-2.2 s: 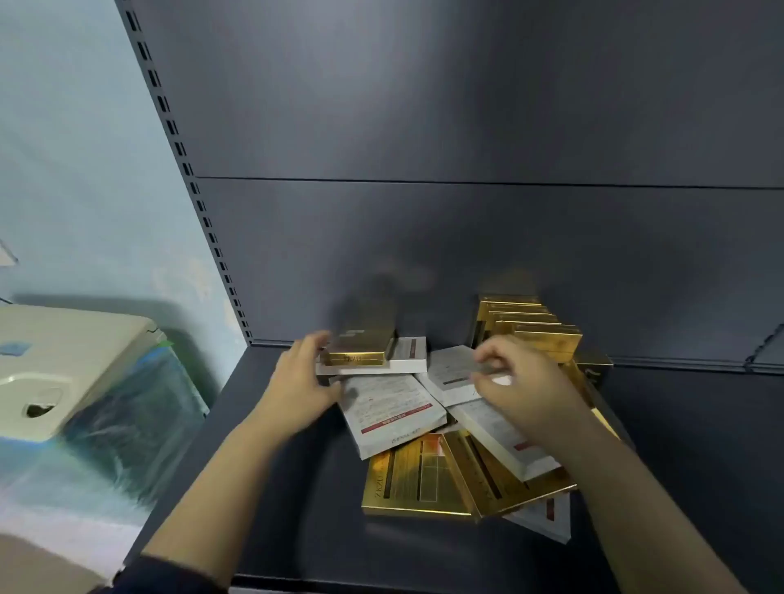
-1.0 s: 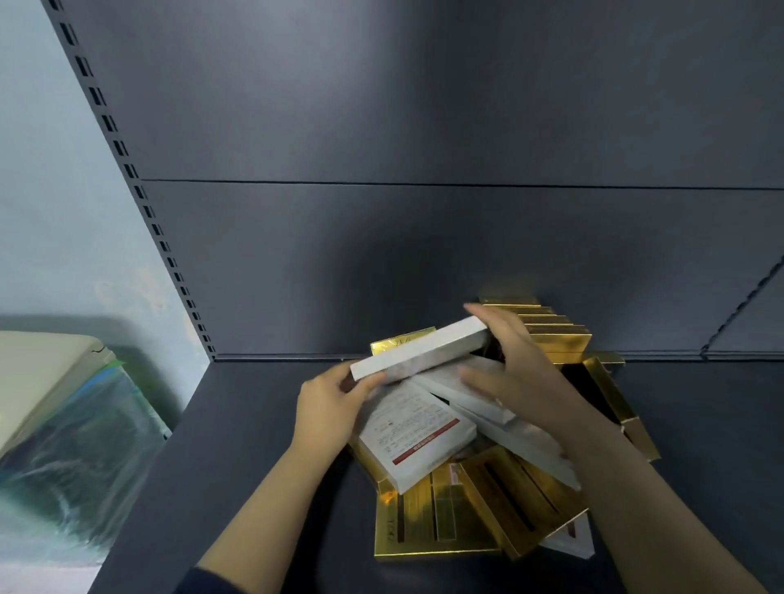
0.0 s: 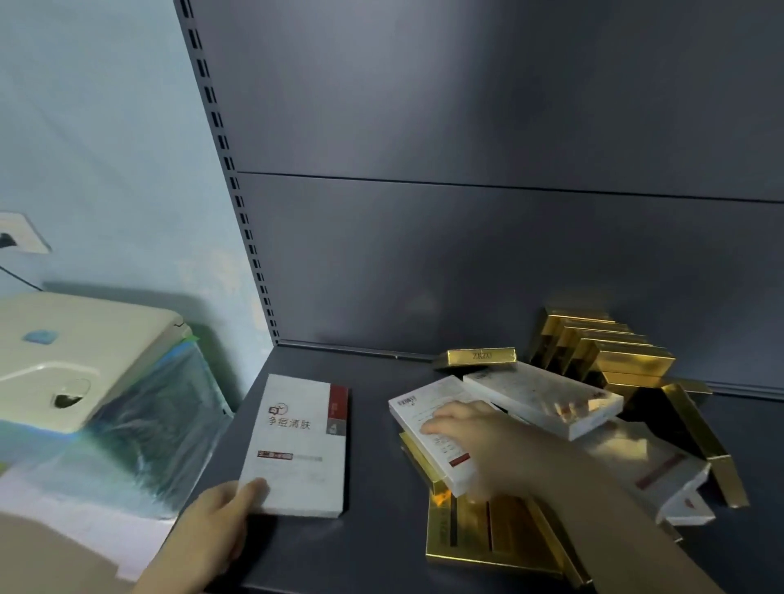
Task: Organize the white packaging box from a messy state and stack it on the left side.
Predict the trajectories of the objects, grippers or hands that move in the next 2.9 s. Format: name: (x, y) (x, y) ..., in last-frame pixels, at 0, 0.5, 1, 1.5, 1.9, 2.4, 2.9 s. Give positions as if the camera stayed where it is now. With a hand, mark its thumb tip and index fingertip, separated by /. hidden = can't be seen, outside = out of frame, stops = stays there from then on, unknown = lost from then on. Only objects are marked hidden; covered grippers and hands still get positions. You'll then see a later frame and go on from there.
white box with red corner: (435, 429) (440, 388) (327, 431) (310, 433) stops
white box with red corner: (543, 398) (543, 398) (537, 386) (534, 356) (493, 389) (396, 393) (346, 419)
white box with red corner: (639, 463) (639, 463) (639, 463) (639, 463) (639, 463) (607, 443) (587, 435)
left hand: (257, 478)/(259, 514) (426, 427)/(417, 366) (309, 417)/(318, 413) (415, 412)/(395, 353) (438, 391)/(436, 393) (352, 393)/(358, 411) (299, 424)/(271, 411)
right hand: (462, 492)/(415, 416) (451, 330)/(428, 305) (530, 444)/(522, 385) (548, 336)/(546, 306) (530, 304)/(541, 278) (514, 396)/(526, 368) (571, 482)/(562, 414)

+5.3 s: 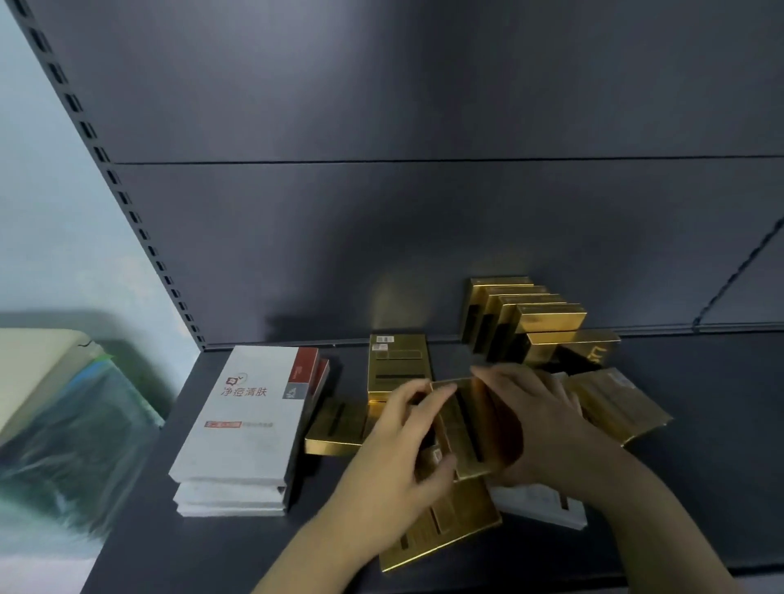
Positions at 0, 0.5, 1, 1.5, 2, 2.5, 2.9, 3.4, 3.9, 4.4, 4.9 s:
white box with red corner: (561, 392) (531, 431) (549, 383) (464, 348) (363, 388) (320, 389) (227, 387) (244, 401) (217, 408) stops
white box with red corner: (541, 502) (541, 502) (541, 502) (541, 502) (541, 502) (541, 502) (541, 502) (506, 470) (520, 419) (526, 385) (488, 386)
gold and black 377 box: (472, 426) (410, 374) (415, 365) stops
left hand: (468, 467)/(462, 380) (411, 406)/(399, 361) (425, 407)/(439, 373) (444, 405)/(434, 373) (320, 282)/(314, 291) (329, 363)/(320, 345) (240, 370)/(223, 336) (234, 393)/(198, 377) (318, 383)/(292, 328) (494, 416)/(509, 350) (469, 396)/(460, 389)
right hand: (475, 467)/(463, 372) (503, 491)/(489, 389) (493, 367)/(488, 345) (499, 266)/(510, 248) (435, 376)/(414, 358) (385, 357)/(377, 356) (391, 363)/(398, 355) (495, 486)/(492, 397) (510, 461)/(493, 359) (508, 411)/(487, 351) (537, 331)/(525, 333)

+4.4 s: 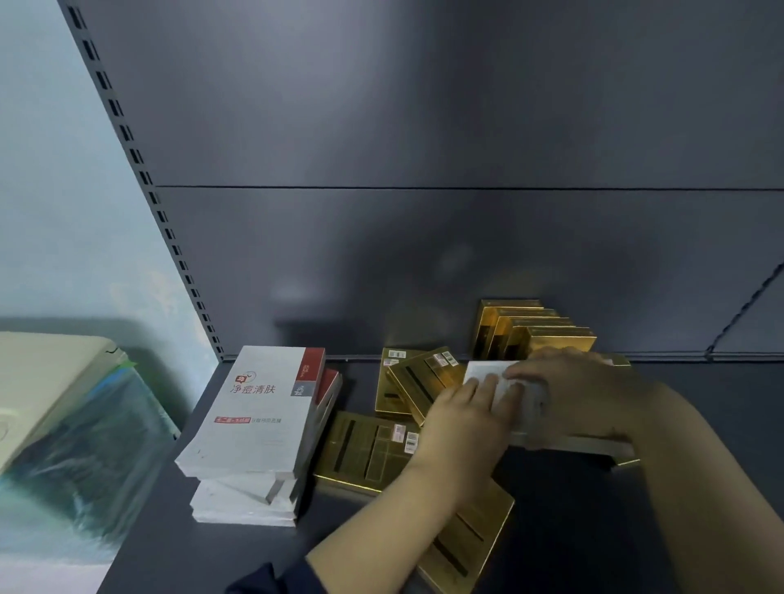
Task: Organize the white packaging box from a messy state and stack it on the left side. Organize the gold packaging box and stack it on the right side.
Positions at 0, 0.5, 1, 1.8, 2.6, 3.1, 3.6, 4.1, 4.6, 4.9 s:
white box with red corner: (533, 404) (495, 404) (347, 353) (254, 403) stops
gold and black 377 box: (466, 539) (466, 539) (466, 539) (466, 539) (527, 507) (531, 467) (541, 477) stops
gold and black 377 box: (580, 376) (580, 376) (580, 376) (580, 376) (580, 376) (675, 377) (665, 360) (579, 384) (548, 383) (530, 376)
gold and black 377 box: (559, 340) (559, 340) (559, 340) (559, 340) (559, 340) (559, 340) (563, 343) (568, 345) (571, 353) (569, 356)
left hand: (502, 435)/(518, 370) (477, 414)/(469, 406) (309, 356)/(319, 340) (208, 398)/(194, 369) (556, 488)/(529, 436) (547, 445)/(528, 417) (556, 378)/(531, 360) (479, 412)/(489, 416) (467, 417)/(467, 420) (456, 410)/(458, 407)
right hand: (515, 430)/(496, 370) (545, 352)/(533, 354) (433, 364)/(421, 363) (350, 430)/(341, 422) (595, 422)/(586, 411) (615, 394)/(620, 360) (584, 333)/(583, 311) (574, 341)/(583, 309) (601, 340)/(603, 336) (602, 370)/(598, 372)

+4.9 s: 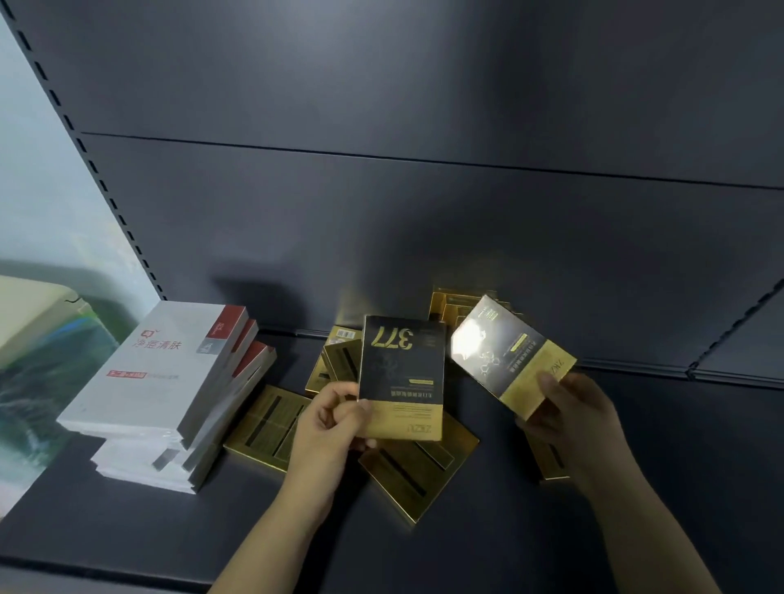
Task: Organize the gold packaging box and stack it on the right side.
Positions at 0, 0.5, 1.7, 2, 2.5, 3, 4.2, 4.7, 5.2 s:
gold and black 377 box: (419, 468) (419, 468) (419, 468) (422, 464) (427, 459) (412, 434) (423, 462) (395, 482) (418, 454)
gold and black 377 box: (402, 377) (391, 409) (395, 445) (403, 486) (460, 493) hidden hidden hidden hidden
gold and black 377 box: (512, 356) (510, 376) (513, 434) (470, 479) (506, 489) (520, 480) (502, 465) (514, 460) (510, 459)
left hand: (367, 401)/(372, 397) (356, 366)/(362, 350) (389, 370)/(393, 374) (415, 404)/(424, 406) (444, 444)/(417, 401) (417, 426)/(426, 411) (452, 511)/(422, 428) (450, 511)/(443, 446) (383, 505)/(431, 492)
right hand: (539, 377)/(538, 378) (503, 437)/(503, 388) (556, 391)/(544, 362) (453, 410)/(460, 391) (505, 412)/(503, 425) (535, 439)/(538, 427) (511, 425)/(519, 401) (521, 419)/(525, 396) (515, 418)/(518, 395)

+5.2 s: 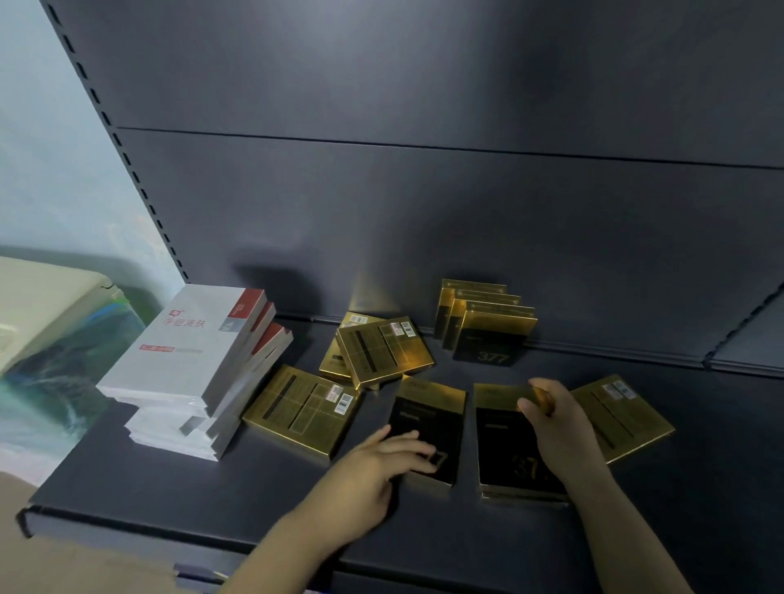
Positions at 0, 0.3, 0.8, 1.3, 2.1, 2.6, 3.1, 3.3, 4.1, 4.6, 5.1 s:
gold and black 377 box: (303, 410) (303, 410) (310, 401) (339, 389) (425, 419) (466, 451) stops
gold and black 377 box: (385, 350) (385, 350) (385, 350) (385, 350) (385, 350) (385, 350) (412, 345) (413, 350) (422, 336) (414, 370) (416, 404)
gold and black 377 box: (619, 418) (619, 418) (619, 418) (619, 418) (619, 418) (619, 418) (601, 418) (635, 420) (572, 367) (549, 380) (549, 444)
gold and black 377 box: (517, 441) (507, 441) (509, 440) (531, 459) stops
left hand: (392, 477)/(437, 466) (431, 443)/(424, 398) (344, 428)/(306, 425) (269, 347)/(281, 347) (389, 445)/(399, 448) (403, 419)/(411, 417) (390, 375)/(408, 326) (388, 375)/(404, 338) (389, 360)/(388, 345) (392, 402)/(393, 363) (374, 356)/(387, 359)
right hand: (522, 400)/(525, 378) (506, 402)/(512, 382) (505, 404)/(511, 384) (488, 387)/(493, 360) (449, 385)/(450, 375) (471, 378)/(469, 347) (588, 476)/(567, 387) (607, 463)/(586, 403) (590, 331)/(594, 322) (572, 343)/(562, 339) (508, 392)/(517, 384)

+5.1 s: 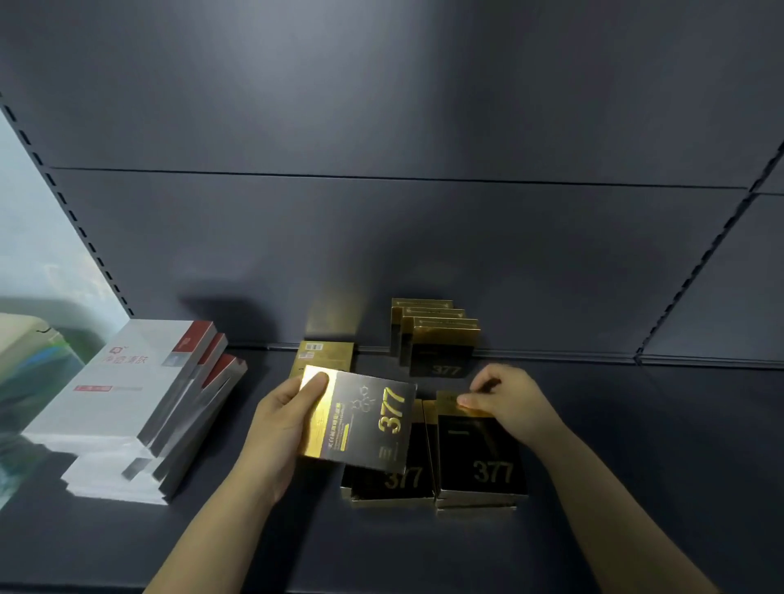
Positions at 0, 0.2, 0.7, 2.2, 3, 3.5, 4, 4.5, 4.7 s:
gold and black 377 box: (322, 358) (322, 358) (322, 358) (414, 391) (351, 424) (396, 422) stops
gold and black 377 box: (358, 419) (374, 433) (388, 440) (403, 447) (403, 447) hidden hidden hidden hidden
gold and black 377 box: (443, 349) (443, 349) (443, 349) (443, 349) (446, 346) (481, 414) (480, 428) stops
gold and black 377 box: (431, 314) (431, 314) (431, 314) (431, 314) (431, 314) (431, 314) (431, 314) (465, 335) (465, 312)
gold and black 377 box: (419, 304) (419, 304) (419, 304) (419, 304) (419, 304) (419, 304) (419, 304) (393, 304) (378, 288)
left hand: (324, 377)/(338, 380) (361, 376)/(370, 369) (374, 409)/(360, 386) (378, 357)/(382, 352) (322, 381)/(331, 386) (370, 376)/(372, 376) (386, 360)/(411, 319) (372, 287)/(378, 282) (356, 256)/(362, 272)
right hand: (458, 401)/(466, 392) (428, 389)/(424, 374) (402, 419)/(410, 378) (437, 388)/(423, 387) (454, 345)/(460, 338) (490, 388)/(491, 394) (472, 385)/(472, 350) (488, 307)/(483, 300) (504, 273)/(494, 273)

